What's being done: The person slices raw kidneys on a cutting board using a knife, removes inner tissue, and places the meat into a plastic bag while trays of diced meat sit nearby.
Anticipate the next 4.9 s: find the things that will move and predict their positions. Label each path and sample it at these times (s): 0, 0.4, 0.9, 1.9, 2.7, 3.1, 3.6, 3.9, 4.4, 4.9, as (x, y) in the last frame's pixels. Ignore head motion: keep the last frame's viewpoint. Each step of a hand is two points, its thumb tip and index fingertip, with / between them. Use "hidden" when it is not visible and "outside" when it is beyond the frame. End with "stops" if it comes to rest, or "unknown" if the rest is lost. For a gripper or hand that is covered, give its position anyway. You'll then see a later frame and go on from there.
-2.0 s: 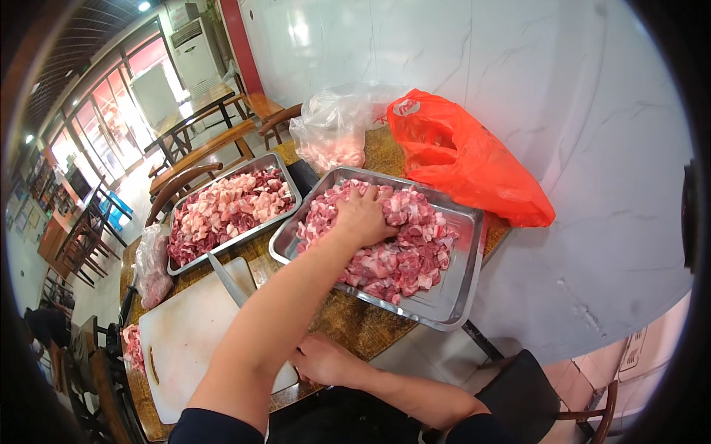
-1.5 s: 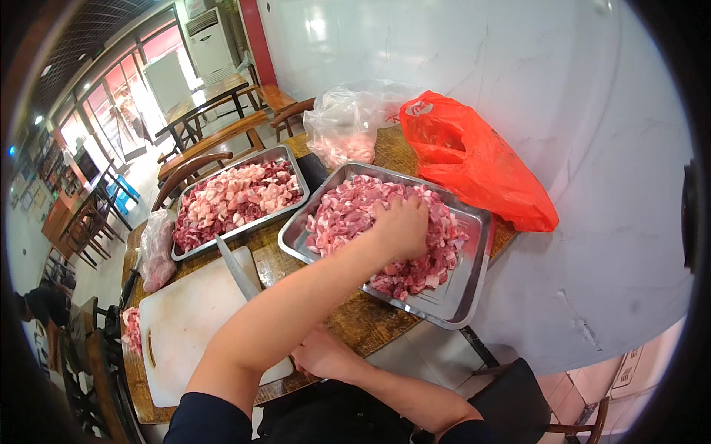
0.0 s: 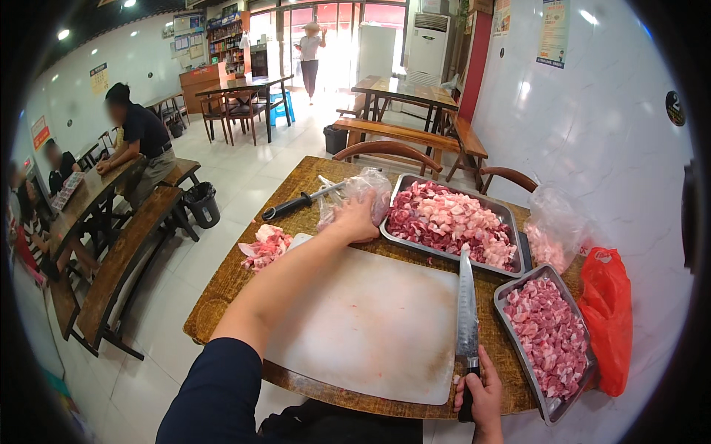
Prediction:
clear plastic bag of kidneys: (362, 195) (355, 193) (375, 184) (333, 228) (330, 227) (343, 229) (337, 223) (339, 221) (329, 223) (329, 223)
raw kidney: hidden hidden (377, 155) hidden hidden hidden (314, 220) (317, 219) (287, 168) (368, 280)
left hand: (376, 232)/(371, 192) (349, 195)/(350, 173) (357, 150)/(377, 137) (313, 262)/(304, 258) (313, 280)/(313, 280) (329, 227)/(328, 220) (305, 231)/(313, 215) (307, 212)/(311, 199) (288, 161)/(293, 147) (366, 285)/(375, 244)

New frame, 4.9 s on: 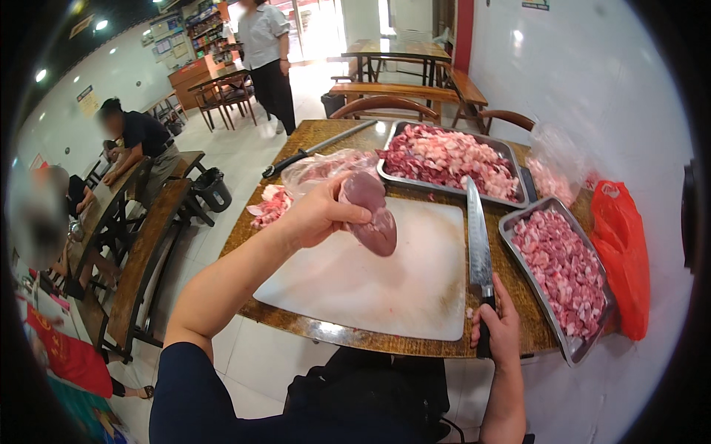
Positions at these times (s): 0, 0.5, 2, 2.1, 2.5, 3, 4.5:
chef's knife with black handle: (481, 261) (461, 308) (427, 330) (425, 329) (422, 319) (420, 328) (405, 339)
raw kidney: (370, 214) (394, 297) (400, 302) (401, 302) (399, 300) (403, 298) (407, 294)
left hand: (366, 217)/(373, 181) (394, 288)/(406, 258) (396, 309)/(407, 263) (397, 308)/(408, 263) (396, 308)/(405, 264) (400, 307)/(409, 262) (417, 317)/(414, 260)
right hand: (483, 307)/(495, 274) (467, 374)/(479, 337) (448, 385)/(446, 357) (446, 385)/(445, 357) (436, 370)/(437, 339) (432, 379)/(435, 349) (423, 382)/(426, 352)

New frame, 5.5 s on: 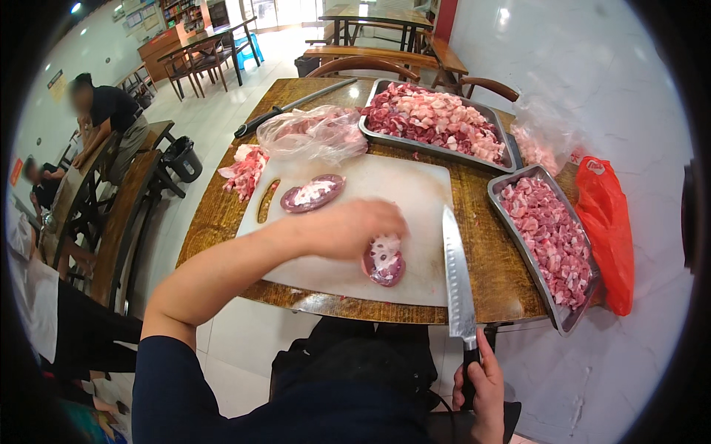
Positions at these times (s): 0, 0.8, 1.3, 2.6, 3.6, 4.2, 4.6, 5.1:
chef's knife with black handle: (460, 300) (457, 296) (440, 281) (425, 272) (420, 290) (418, 300) (420, 321) (404, 322)
raw kidney: (384, 255) (400, 262) (403, 262) (398, 260) hidden (396, 257) (396, 259) (400, 265)
left hand: (364, 238)/(395, 229) (387, 240)/(390, 221) (389, 312)/(402, 260) (385, 321)/(403, 263) unknown
right hand: (467, 368)/(475, 334) (466, 362)/(475, 326) (471, 336)/(468, 306) (460, 326)/(453, 297) (453, 337)/(444, 310) (446, 340)/(438, 313) (454, 364)/(445, 336) (435, 363)/(427, 333)

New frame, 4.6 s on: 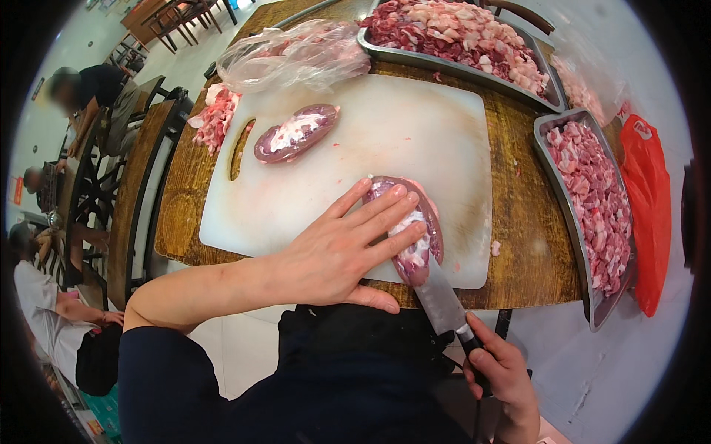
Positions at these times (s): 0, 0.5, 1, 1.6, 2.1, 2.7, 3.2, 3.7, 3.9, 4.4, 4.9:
chef's knife with black handle: (438, 295) (417, 297) (404, 326) (488, 285) (491, 272) (500, 270) (449, 265) (444, 288) (431, 252) (425, 270) (414, 279)
raw kidney: (409, 229) (413, 239) (403, 234) (403, 234) (402, 206) (426, 203) stops
left hand: (391, 314)/(420, 224) (398, 307)/(426, 221) (341, 241)/(360, 228) (285, 128)/(295, 113) (413, 264)/(420, 242) (359, 208)/(389, 213) (377, 223)/(386, 210) (378, 225)/(387, 212) (376, 224)/(385, 211) (373, 222)/(381, 212) (374, 222)/(378, 211)
right hand: (471, 355)/(466, 316) (450, 353)/(445, 312) (457, 384)/(450, 345) (500, 364)/(505, 324) (495, 354)/(508, 315) (500, 354)/(516, 311) (479, 340)/(479, 299) (474, 364)/(476, 323) (465, 333)/(465, 289) (457, 346)/(456, 305) (447, 351)/(447, 309)

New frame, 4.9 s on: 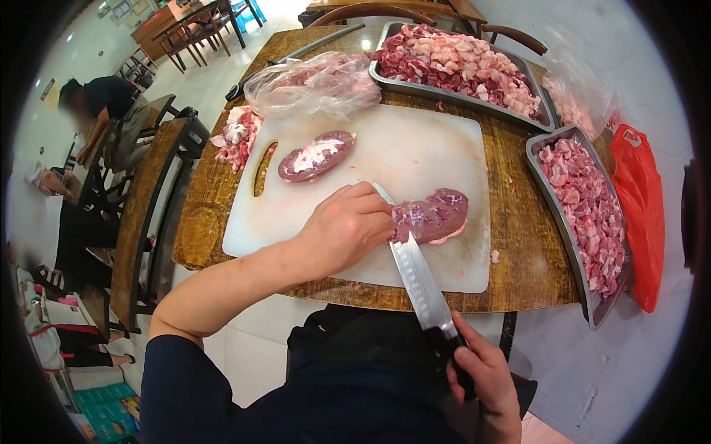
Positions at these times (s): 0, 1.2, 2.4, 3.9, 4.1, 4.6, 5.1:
chef's knife with black handle: (422, 289) (474, 275) (525, 184) (530, 194) stops
raw kidney: (428, 218) (418, 216) (416, 195) (408, 224) stops
left hand: (386, 236)/(390, 226) (252, 123)/(255, 111) (441, 192)/(446, 183) (383, 257)/(380, 254) (388, 259)/(383, 253) (382, 244)/(401, 238) (370, 270)/(384, 256)
right hand: (455, 353)/(453, 316) (507, 339)/(508, 301) (533, 254)/(539, 218) (531, 261)/(543, 221) stops

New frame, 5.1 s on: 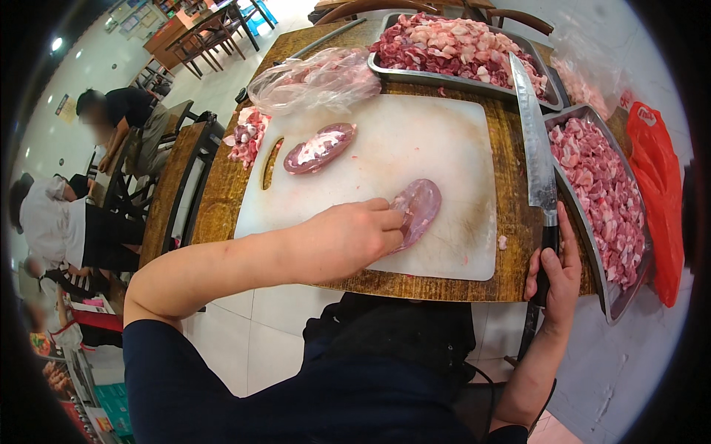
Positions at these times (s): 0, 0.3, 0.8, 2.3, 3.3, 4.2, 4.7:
chef's knife with black handle: (540, 175) (539, 177) (539, 178) (516, 150) (512, 154) (509, 157) (507, 157)
raw kidney: (414, 214) (414, 213) (415, 210) (458, 222) (448, 229) (445, 236) (444, 233)
left hand: (373, 257)/(385, 243) (370, 265)/(377, 251) (382, 238)/(390, 228) (467, 237)/(460, 241) (442, 231)/(424, 218) (399, 196)/(421, 201) (420, 194)/(429, 193)
right hand: (545, 248)/(557, 206) (544, 248)/(557, 206) (543, 248)/(556, 206) (481, 247)/(496, 216) (473, 246)/(495, 218) stops

